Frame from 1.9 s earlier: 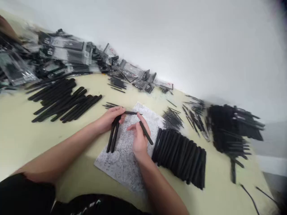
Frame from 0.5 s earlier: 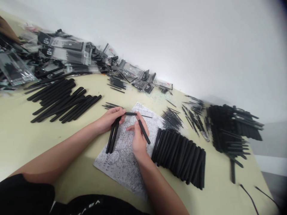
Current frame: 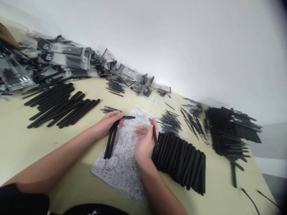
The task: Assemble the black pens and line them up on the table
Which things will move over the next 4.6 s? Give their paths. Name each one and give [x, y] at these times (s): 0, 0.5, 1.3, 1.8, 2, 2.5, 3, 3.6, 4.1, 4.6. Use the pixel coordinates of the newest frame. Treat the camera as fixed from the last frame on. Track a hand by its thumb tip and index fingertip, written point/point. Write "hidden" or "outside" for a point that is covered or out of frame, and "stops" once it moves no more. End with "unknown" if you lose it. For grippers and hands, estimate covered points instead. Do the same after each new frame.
black pen barrel: [155, 137] [160, 138] [163, 139] [163, 139] [163, 139] [165, 141] [168, 141] [167, 142] [165, 136] [165, 136]
right hand: [152, 125]/[153, 119] [161, 127]/[166, 121] [162, 126]/[161, 118] [161, 126]/[160, 118] [160, 125]/[157, 118] [166, 128]/[167, 120] [167, 130]/[165, 119] [169, 130]/[168, 122] [160, 125]/[150, 119] [156, 126]/[143, 125]

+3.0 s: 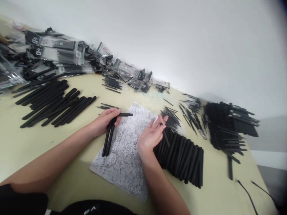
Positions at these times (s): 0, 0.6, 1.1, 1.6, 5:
black pen barrel: [166, 137] [165, 138] [163, 132] [162, 133] hidden
black capped pen front section: [125, 114] [125, 114] [125, 114] [125, 114] [119, 112]
left hand: [122, 111]/[117, 118] [123, 111]/[116, 118] [123, 111]/[116, 117] [123, 111]/[117, 118] [117, 114]/[118, 113]
right hand: [164, 126]/[163, 115] [167, 127]/[166, 118] [158, 122]/[148, 116] [153, 122]/[141, 122] unknown

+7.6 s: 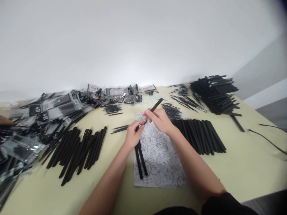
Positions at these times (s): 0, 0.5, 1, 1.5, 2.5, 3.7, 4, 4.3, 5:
black pen barrel: [156, 106] [151, 107] [147, 113] [146, 118] [152, 116] [154, 114] [152, 115] [154, 116] [156, 116]
black capped pen front section: [139, 127] [138, 127] [137, 127] [136, 127] [133, 123] stops
thin pen refill: [145, 122] [146, 121] hidden hidden [148, 123] [150, 121] [146, 123] [149, 125] [152, 124]
left hand: [143, 126]/[145, 124] [143, 125]/[145, 124] [143, 125]/[144, 125] [143, 127]/[143, 125] [137, 121]/[139, 121] [138, 123]/[141, 122] [139, 122]/[142, 122] stops
right hand: [146, 111]/[144, 119] [146, 113]/[147, 120] [141, 119]/[140, 117] [143, 117]/[142, 117] [148, 118]/[148, 119] [150, 117]/[151, 119] [148, 118]/[149, 119] [150, 119]/[151, 121] [152, 118]/[153, 120]

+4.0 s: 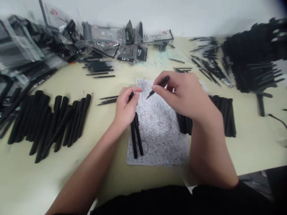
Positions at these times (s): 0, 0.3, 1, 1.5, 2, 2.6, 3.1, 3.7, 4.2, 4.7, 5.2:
black pen barrel: [162, 83] [166, 85] [170, 84] [165, 87] [169, 87] [177, 91] [169, 95] [167, 99] [174, 91] [158, 92] [154, 95]
black capped pen front section: [131, 96] [132, 96] [131, 95] [138, 96] [139, 93] [140, 97] [137, 94] [135, 93] [140, 96] [137, 97] [137, 97]
thin pen refill: [149, 96] [154, 99] [158, 98] [156, 101] [159, 97] [162, 97] [157, 88] [153, 94] [157, 94] hidden hidden
left hand: [138, 93]/[142, 92] [138, 92]/[142, 92] [138, 89]/[141, 91] [140, 93]/[135, 93] [140, 97]/[139, 90] [138, 100]/[143, 96] [137, 97]/[137, 91] [137, 96]/[135, 89] [141, 99]/[138, 93] [144, 99]/[139, 93] [144, 100]/[139, 93]
right hand: [155, 88]/[155, 90] [158, 90]/[158, 93] [161, 88]/[161, 92] [161, 90]/[158, 94] [164, 89]/[159, 93] [175, 96]/[172, 94] [174, 100]/[166, 96] [170, 105]/[165, 101] [178, 94]/[170, 94] [165, 92]/[158, 95] [162, 90]/[161, 92]

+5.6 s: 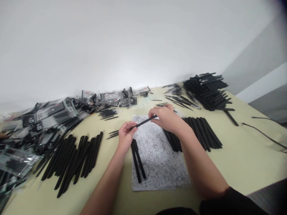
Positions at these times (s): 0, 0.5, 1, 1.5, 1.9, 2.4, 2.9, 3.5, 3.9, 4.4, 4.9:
black pen barrel: [147, 121] [146, 121] [144, 122] [144, 125] [144, 127] [147, 127] [145, 127] [146, 124] [145, 126] [146, 125] [147, 135]
black capped pen front section: [134, 127] [134, 127] [132, 128] [132, 133] [133, 132] [135, 130] [134, 131] [134, 130] [134, 130] [134, 131] [133, 138]
left hand: [138, 128]/[135, 125] [138, 128]/[134, 125] [138, 129]/[134, 125] [140, 130]/[138, 128] [140, 131]/[138, 128] [140, 130]/[139, 127] [137, 128]/[138, 128] [138, 128]/[137, 127] [138, 129]/[137, 127] [138, 129]/[137, 127] [137, 138]/[137, 135]
right hand: [153, 120]/[151, 119] [149, 120]/[148, 116] [149, 115]/[155, 121] [153, 121]/[150, 121] [152, 123]/[158, 127] [156, 127]/[160, 131] [153, 127]/[153, 128] [151, 126]/[151, 123] [152, 123]/[154, 125] [153, 125]/[155, 127] [153, 137]/[150, 133]

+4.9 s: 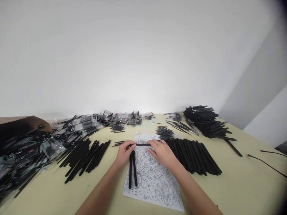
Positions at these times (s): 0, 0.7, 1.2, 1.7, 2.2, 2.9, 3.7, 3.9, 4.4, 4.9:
black pen barrel: [144, 145] [146, 145] [143, 149] [160, 141] hidden hidden hidden hidden hidden hidden
black capped pen front section: [133, 145] [133, 146] [134, 149] [157, 135] hidden hidden hidden hidden hidden hidden
black capped pen: [135, 168] [135, 168] [135, 168] [135, 168] [135, 168] [135, 170] [142, 153] [142, 148] stops
left hand: [136, 145]/[136, 145] [137, 146]/[138, 145] [140, 150]/[140, 148] [138, 147]/[138, 142] [133, 150]/[138, 149] [134, 152]/[138, 155] [136, 150]/[139, 148] [138, 148]/[139, 146] stops
right hand: [148, 147]/[147, 144] [150, 146]/[151, 146] [144, 152]/[144, 148] [161, 144]/[163, 142] [180, 149]/[183, 146] [175, 144]/[174, 143] [146, 159]/[147, 156] [148, 151]/[149, 150] [146, 147]/[149, 149] [147, 147]/[148, 149]

